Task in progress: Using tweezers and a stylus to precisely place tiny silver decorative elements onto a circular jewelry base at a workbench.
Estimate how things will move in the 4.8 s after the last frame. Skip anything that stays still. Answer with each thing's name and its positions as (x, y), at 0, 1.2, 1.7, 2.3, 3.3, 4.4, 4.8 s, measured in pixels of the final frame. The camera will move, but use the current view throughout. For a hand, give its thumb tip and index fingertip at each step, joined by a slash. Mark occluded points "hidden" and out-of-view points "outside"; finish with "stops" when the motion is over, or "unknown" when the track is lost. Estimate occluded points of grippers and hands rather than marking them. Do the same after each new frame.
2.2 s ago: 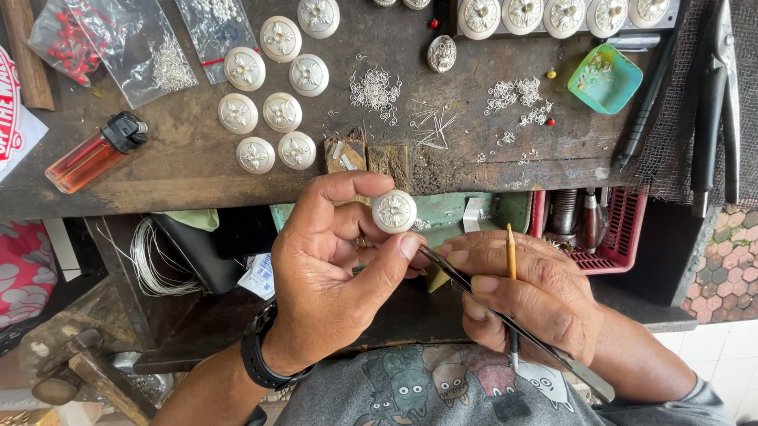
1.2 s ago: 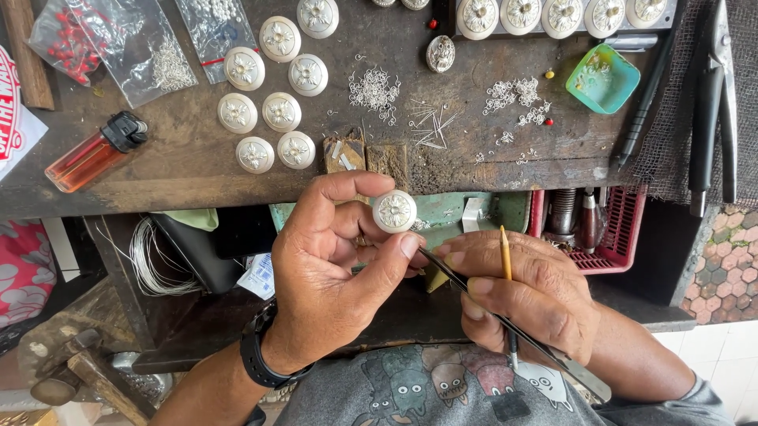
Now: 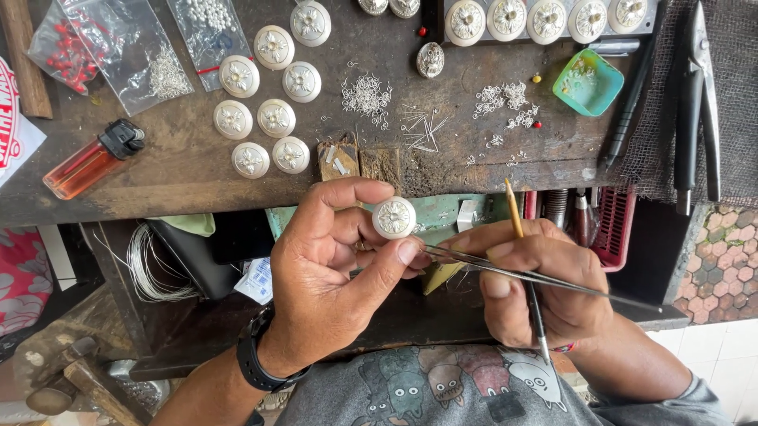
long dark metal tweezers: (541, 278) (539, 291) (507, 298) (506, 301) (513, 310) (548, 278) (536, 253)
thin yellow and black brush stylus: (529, 275) (523, 279) (491, 285) (491, 287) (496, 291) (542, 280) (528, 266)
left hand: (413, 245)/(386, 195) (398, 245)/(379, 198) (399, 254)/(387, 206) (397, 254)/(385, 207) (402, 258)/(388, 207) (409, 254)/(392, 205) (414, 253)/(393, 206)
right hand: (489, 275)/(493, 274) (492, 286)/(491, 288) (468, 297)/(470, 283) (457, 299)/(465, 289) (472, 292)/(473, 294) (514, 274)/(515, 268) (500, 262)/(513, 241)

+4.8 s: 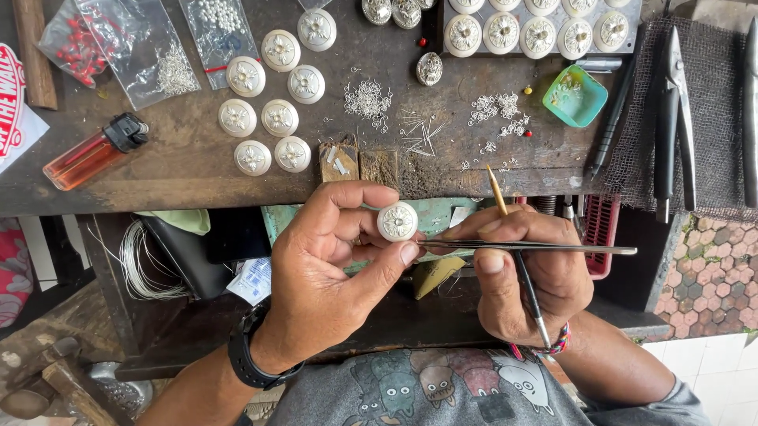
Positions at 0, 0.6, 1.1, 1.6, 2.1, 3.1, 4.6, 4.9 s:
round ornate silver jewelry base: (397, 221) (397, 225) (398, 225) (399, 225) (415, 228) stops
long dark metal tweezers: (527, 246) (522, 228) (522, 228) (524, 234) (536, 225) (532, 227) (535, 254) (532, 253)
thin yellow and black brush stylus: (519, 258) (521, 249) (521, 250) (521, 255) (533, 247) (528, 248) (523, 261) (521, 261)
left hand: (411, 246)/(392, 201) (412, 249)/(393, 203) (413, 247)/(391, 203) (413, 250)/(394, 202) (419, 258)/(421, 201) stops
right hand: (493, 254)/(505, 235) (494, 238)/(496, 225) (493, 239)/(496, 225) (489, 245)/(494, 234) (505, 237)/(510, 222) (502, 240)/(504, 225) (495, 259)/(500, 241) (491, 256)/(496, 239)

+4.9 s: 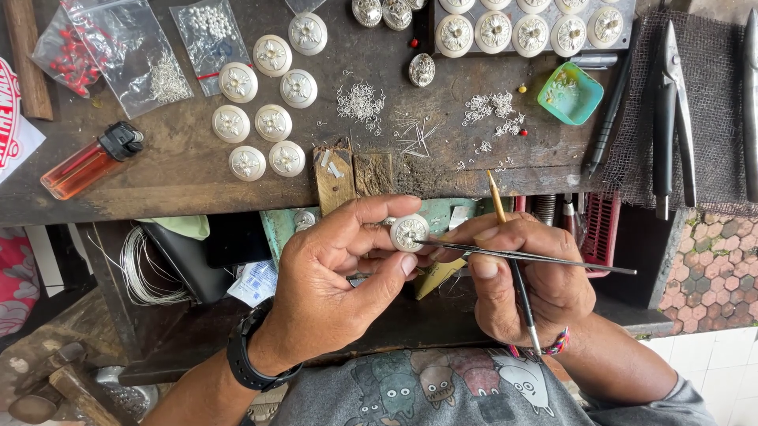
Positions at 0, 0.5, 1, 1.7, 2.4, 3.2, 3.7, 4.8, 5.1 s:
long dark metal tweezers: (525, 256) (529, 257) (528, 256) (528, 255) (529, 258) (517, 268) (521, 255) (496, 218) (493, 216)
thin yellow and black brush stylus: (514, 264) (517, 263) (516, 262) (516, 262) (526, 263) (513, 270) (519, 264) (508, 237) (505, 233)
right hand: (483, 260)/(489, 242) (488, 259)/(489, 251) (487, 258)/(490, 246) (487, 256)/(492, 245) (491, 255)/(506, 247) (471, 262)/(483, 270) (482, 251)/(494, 244) (472, 233)/(476, 218) (472, 229)/(473, 219)

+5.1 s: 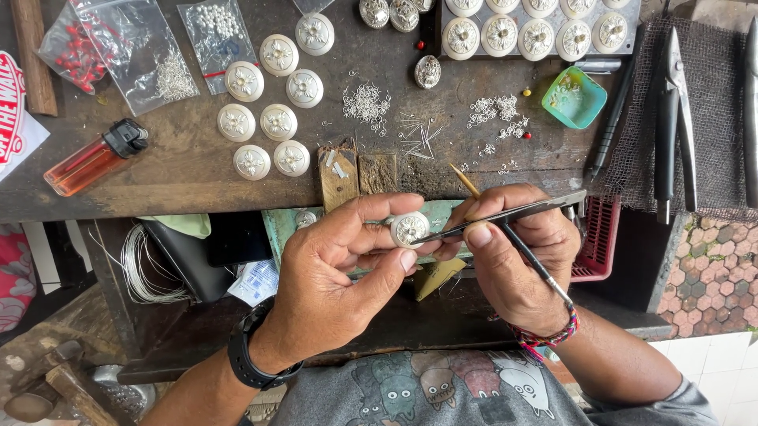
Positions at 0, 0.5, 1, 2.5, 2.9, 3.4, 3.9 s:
round ornate silver jewelry base: (410, 230) (411, 231) (412, 229) (411, 245) (412, 252) (417, 265) (419, 264)
long dark metal tweezers: (499, 218) (516, 229) (521, 263) (597, 263) (642, 278) (681, 284) (656, 287)
thin yellow and black brush stylus: (510, 234) (522, 244) (519, 264) (593, 270) (634, 290) (665, 297) (648, 298)
left hand: (414, 257)/(419, 202) (414, 258)/(419, 203) (412, 257)/(414, 202) (426, 274)/(423, 216) (421, 280)/(412, 230) (415, 286)/(427, 245) (415, 284)/(430, 243)
right hand: (477, 230)/(478, 220) (491, 238)/(494, 226) (480, 260)/(500, 267) (555, 251)/(556, 247) (603, 260)/(620, 253) (639, 268)/(649, 254) (622, 274)/(622, 254)

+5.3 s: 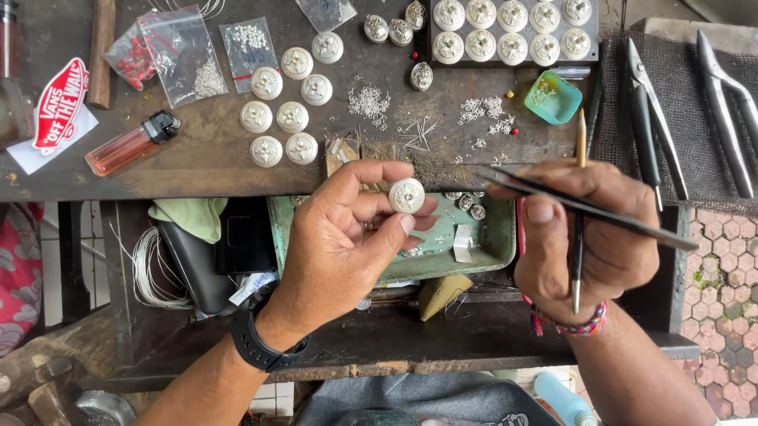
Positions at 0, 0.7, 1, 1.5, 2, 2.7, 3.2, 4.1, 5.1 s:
round ornate silver jewelry base: (406, 196) (404, 197) (405, 196) (404, 196) (398, 193) (398, 194) (384, 192) stops
long dark metal tweezers: (586, 208) (503, 253) (503, 251) (506, 250) (515, 241) (520, 220) (509, 246) (499, 254) (502, 259)
thin yellow and black brush stylus: (579, 212) (502, 250) (502, 249) (504, 246) (513, 243) (517, 233) (503, 241) (491, 244) (493, 249)
left hand: (409, 217)/(409, 178) (419, 221)/(400, 183) (420, 220)/(400, 184) (419, 218)/(399, 183) (416, 217)/(389, 178) (417, 218)/(387, 180) stops
right hand: (547, 194)/(573, 186) (468, 243)/(464, 244) (464, 240)/(464, 244) (466, 240)/(465, 238) (477, 235)/(492, 223) (478, 220)/(491, 210) (469, 239)/(482, 228) (468, 237)/(467, 236) (470, 239)/(462, 249)

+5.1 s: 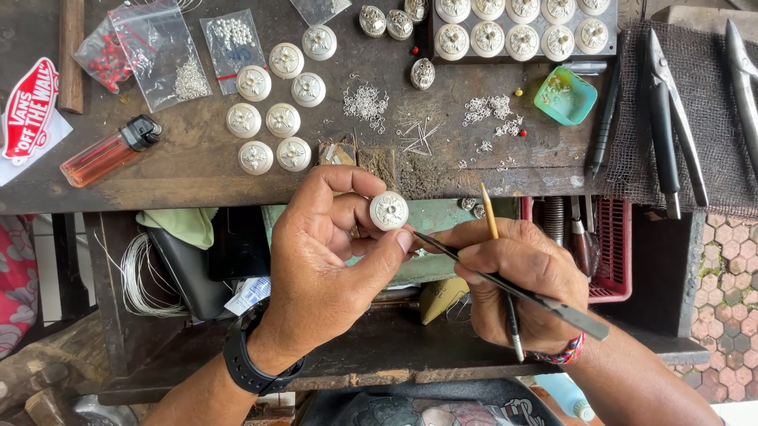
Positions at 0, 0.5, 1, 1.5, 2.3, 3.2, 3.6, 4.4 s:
round ornate silver jewelry base: (388, 211) (389, 209) (391, 211) (396, 212) (412, 219) stops
long dark metal tweezers: (512, 285) (518, 266) (521, 262) (527, 253) (532, 248) (530, 249) (532, 249) (524, 244)
thin yellow and black brush stylus: (502, 273) (512, 268) (513, 266) (517, 261) (522, 258) (521, 258) (522, 257) (515, 256)
left hand: (406, 235)/(381, 195) (409, 233)/(380, 195) (410, 234)/(384, 198) (416, 236)/(387, 195) (428, 250)/(406, 203) stops
right hand: (477, 263)/(468, 270) (475, 257)/(478, 250) (472, 253)/(477, 247) (474, 248)/(476, 252) (494, 245)/(502, 236) (489, 245)/(495, 237) (491, 246)/(498, 236) (486, 243)/(496, 227)

